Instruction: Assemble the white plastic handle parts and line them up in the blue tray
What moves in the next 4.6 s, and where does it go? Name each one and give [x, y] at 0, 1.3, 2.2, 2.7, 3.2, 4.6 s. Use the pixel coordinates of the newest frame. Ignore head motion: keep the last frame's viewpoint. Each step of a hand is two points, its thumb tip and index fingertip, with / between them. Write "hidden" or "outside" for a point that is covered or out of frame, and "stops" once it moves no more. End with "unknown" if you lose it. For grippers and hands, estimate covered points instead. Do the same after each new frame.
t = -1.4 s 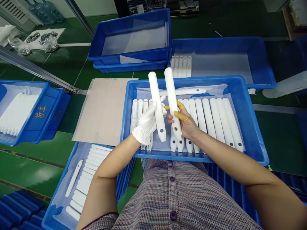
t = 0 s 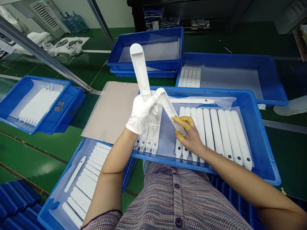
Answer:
white plastic handle shell: [143, 82] [163, 129] [163, 133] stops
white plastic handle shell: [171, 112] [173, 129] [171, 135] stops
white plastic handle shell: [180, 132] [180, 132] [180, 128] [163, 105] [167, 113] hidden
white plastic handle shell: [187, 133] [187, 133] [188, 130] [172, 102] [176, 114] [197, 107]
left hand: [163, 91]/[160, 100] [174, 129]/[173, 116] [191, 119]/[192, 112] unknown
right hand: [177, 130]/[172, 117] [175, 127]/[171, 130] [189, 100]/[181, 99] [182, 140]/[172, 128] [184, 145]/[176, 134] [198, 108]/[189, 104]

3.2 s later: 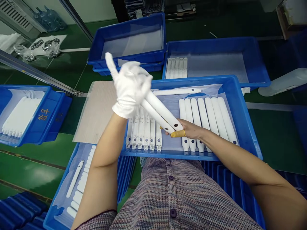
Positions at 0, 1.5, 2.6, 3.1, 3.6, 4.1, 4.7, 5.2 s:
white plastic handle shell: [150, 107] hidden [162, 104] [156, 105] [137, 105] [131, 104] [156, 109] [152, 112]
white plastic handle shell: [159, 107] [180, 98] [172, 106] [172, 101] [166, 103] [166, 106] [165, 123] [166, 129]
right hand: [171, 137]/[163, 127] [180, 99]/[173, 95] [172, 110]/[171, 99] [170, 115]/[170, 103] [171, 116]/[163, 109] [171, 115]/[162, 107] [165, 126]/[163, 119] [161, 116]/[154, 117]

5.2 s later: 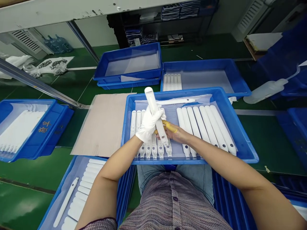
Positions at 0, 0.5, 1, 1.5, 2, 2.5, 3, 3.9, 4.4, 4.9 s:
white plastic handle shell: [156, 116] [157, 121] [173, 131] [174, 134] stops
white plastic handle shell: [183, 132] [183, 132] [183, 132] [182, 130] [178, 121] [163, 105] [169, 109] [166, 115] [163, 111] [176, 129]
white plastic handle shell: [189, 131] [189, 131] [189, 131] [189, 131] [185, 119] [173, 103] [180, 111] [179, 110] [175, 107] [187, 126]
left hand: [164, 108]/[160, 106] [130, 99]/[143, 105] [169, 118]/[165, 107] [174, 135]/[172, 120] [187, 115]/[188, 112] [179, 115]/[180, 113] [169, 109]/[169, 104] [164, 109]/[169, 112] [169, 116]/[172, 124] [182, 120]/[174, 108]
right hand: [162, 122]/[155, 124] [170, 131]/[164, 121] [174, 136]/[173, 127] [178, 105]/[178, 106] [180, 112]/[177, 107] [170, 126]/[170, 125] [179, 113]/[173, 110] [177, 118]/[175, 108] [175, 125]/[173, 113] [185, 125]/[181, 116]

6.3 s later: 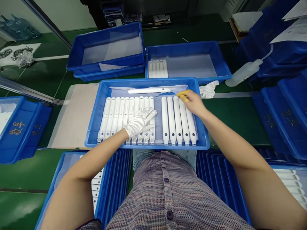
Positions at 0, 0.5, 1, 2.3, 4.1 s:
white plastic handle shell: [165, 119] [165, 119] [152, 101] hidden [158, 120]
white plastic handle shell: [172, 119] [172, 120] [169, 92] [163, 103] [163, 119]
left hand: [154, 125]/[155, 112] [165, 106]/[163, 99] [161, 102]/[163, 99] unknown
right hand: [181, 97]/[176, 96] [161, 89]/[161, 94] [168, 96]/[165, 94] [162, 105]/[162, 95] [163, 118]/[161, 108]

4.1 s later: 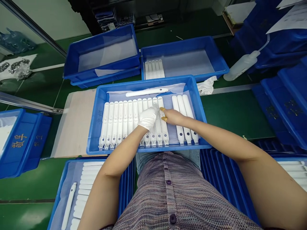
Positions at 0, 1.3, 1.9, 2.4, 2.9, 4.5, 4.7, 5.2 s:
white plastic handle shell: [178, 119] [149, 98] [154, 101] [154, 101] hidden hidden [168, 120] [170, 121]
white plastic handle shell: [185, 119] [174, 89] [166, 101] [173, 95] [182, 81] [167, 100] [179, 118] [176, 120]
left hand: [159, 108]/[157, 108] [150, 95]/[155, 94] [153, 96]/[160, 94] [158, 101]/[160, 98] unknown
right hand: [163, 118]/[160, 109] [174, 90]/[168, 90] [167, 98]/[166, 96] [171, 94]/[168, 91] [177, 75]/[170, 83] [171, 110]/[164, 95] [179, 116]/[176, 105] [184, 97]/[182, 93]

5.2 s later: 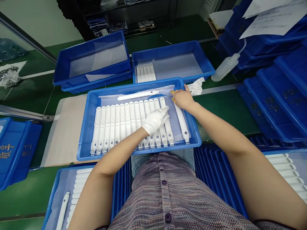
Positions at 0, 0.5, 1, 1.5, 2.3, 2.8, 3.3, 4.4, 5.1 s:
white plastic handle shell: [181, 119] [177, 117] [125, 107] [123, 97] [121, 98] [124, 102] [74, 88] [116, 108] [128, 115]
white plastic handle shell: [138, 95] [138, 95] [138, 95] [155, 96] [152, 100] [150, 103] [148, 99] [172, 119] [168, 117]
left hand: [169, 117]/[169, 109] [184, 115]/[182, 110] [137, 99]/[151, 99] [138, 96]/[142, 90] [135, 97]/[143, 94] [135, 98]/[142, 104] [140, 101]/[144, 113] [147, 103]/[146, 106] unknown
right hand: [174, 98]/[172, 94] [168, 88]/[165, 91] [145, 96]/[141, 92] [156, 97]/[154, 96] [154, 106]/[151, 102] [152, 107]/[151, 99] [152, 116]/[148, 106] [174, 120]/[170, 113] [157, 128]/[150, 115]

